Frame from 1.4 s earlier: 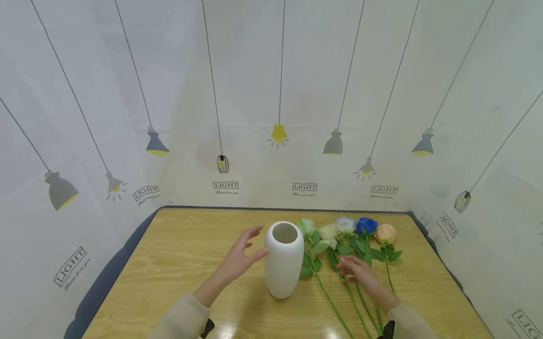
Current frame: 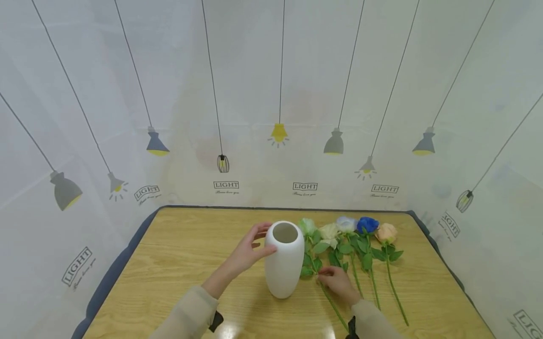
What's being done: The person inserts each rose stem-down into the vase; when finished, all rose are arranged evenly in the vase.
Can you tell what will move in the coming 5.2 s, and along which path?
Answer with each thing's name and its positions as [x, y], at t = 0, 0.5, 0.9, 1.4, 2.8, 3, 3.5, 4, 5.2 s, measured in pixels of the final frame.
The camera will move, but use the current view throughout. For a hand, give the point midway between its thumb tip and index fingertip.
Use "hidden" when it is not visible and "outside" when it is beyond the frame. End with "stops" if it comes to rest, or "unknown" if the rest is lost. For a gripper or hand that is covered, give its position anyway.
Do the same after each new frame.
light green rose: [307, 227] [307, 227] [307, 226] [307, 208] [340, 122] [338, 110] [331, 103] [357, 99] [281, 149]
right hand: [316, 269] [316, 270] [320, 267] [323, 253] [335, 198] [331, 191] [321, 190] [331, 179] [289, 220]

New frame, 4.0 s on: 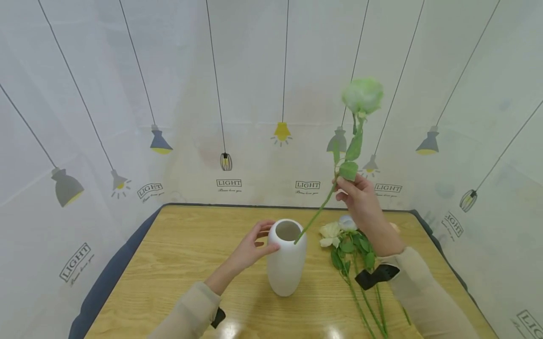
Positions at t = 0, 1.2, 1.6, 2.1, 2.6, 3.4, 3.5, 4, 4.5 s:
light green rose: [362, 98] [285, 148] [264, 161] [256, 168] [268, 188] stops
right hand: [335, 178] [293, 218] [288, 224] [287, 228] [288, 227] [325, 222] [329, 225] [340, 239] [345, 255]

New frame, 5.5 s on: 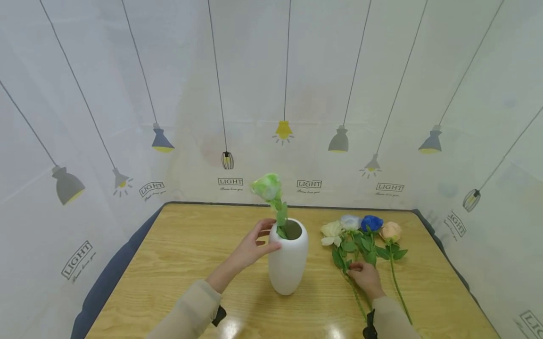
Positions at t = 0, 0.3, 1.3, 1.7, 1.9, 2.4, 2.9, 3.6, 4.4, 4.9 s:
cream white rose: [331, 233] [331, 233] [334, 213] [339, 187] [341, 175] [360, 150] [384, 121] [399, 124] [367, 139] [328, 149]
right hand: [346, 264] [344, 264] [341, 246] [337, 228] [336, 220] [339, 201] [343, 180] [344, 168] [322, 184] [304, 199]

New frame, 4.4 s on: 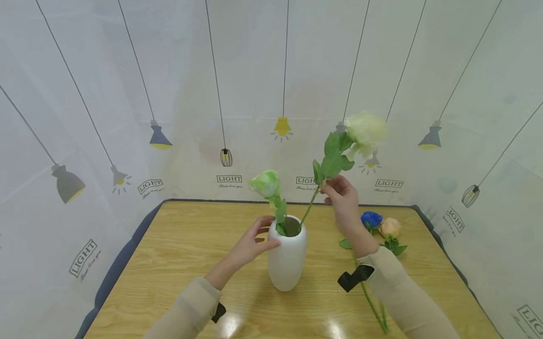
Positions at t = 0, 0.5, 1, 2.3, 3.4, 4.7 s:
cream white rose: [366, 133] [327, 143] [303, 155] [293, 173] [292, 182] [300, 193]
right hand: [321, 180] [303, 196] [294, 209] [291, 212] [289, 211] [319, 214]

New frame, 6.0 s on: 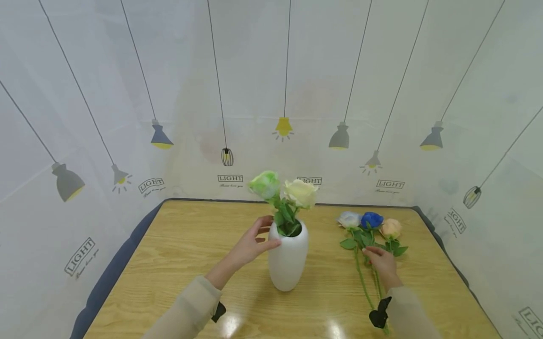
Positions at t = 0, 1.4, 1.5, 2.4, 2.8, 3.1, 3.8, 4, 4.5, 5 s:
pale blue and white rose: [349, 219] [348, 221] [348, 221] [345, 216] [343, 204] [345, 193] [343, 164] [341, 159] [337, 143] [320, 131]
right hand: [361, 244] [354, 259] [354, 259] [354, 257] [352, 247] [351, 240] [343, 223] [342, 220] [337, 209] [324, 203]

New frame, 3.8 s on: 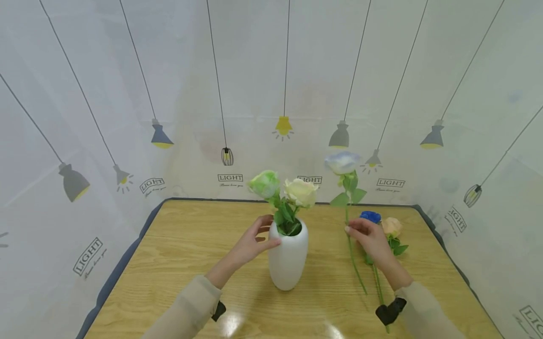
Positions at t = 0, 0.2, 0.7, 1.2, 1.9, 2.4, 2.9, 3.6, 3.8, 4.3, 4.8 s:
pale blue and white rose: [343, 163] [341, 158] [337, 141] [321, 129] [333, 101] [377, 93] [420, 111] [374, 124] [344, 127] [287, 147] [269, 155]
right hand: [343, 223] [342, 219] [337, 208] [324, 202] [321, 191] [330, 180] [338, 172] [313, 192] [304, 199] [291, 212] [285, 220]

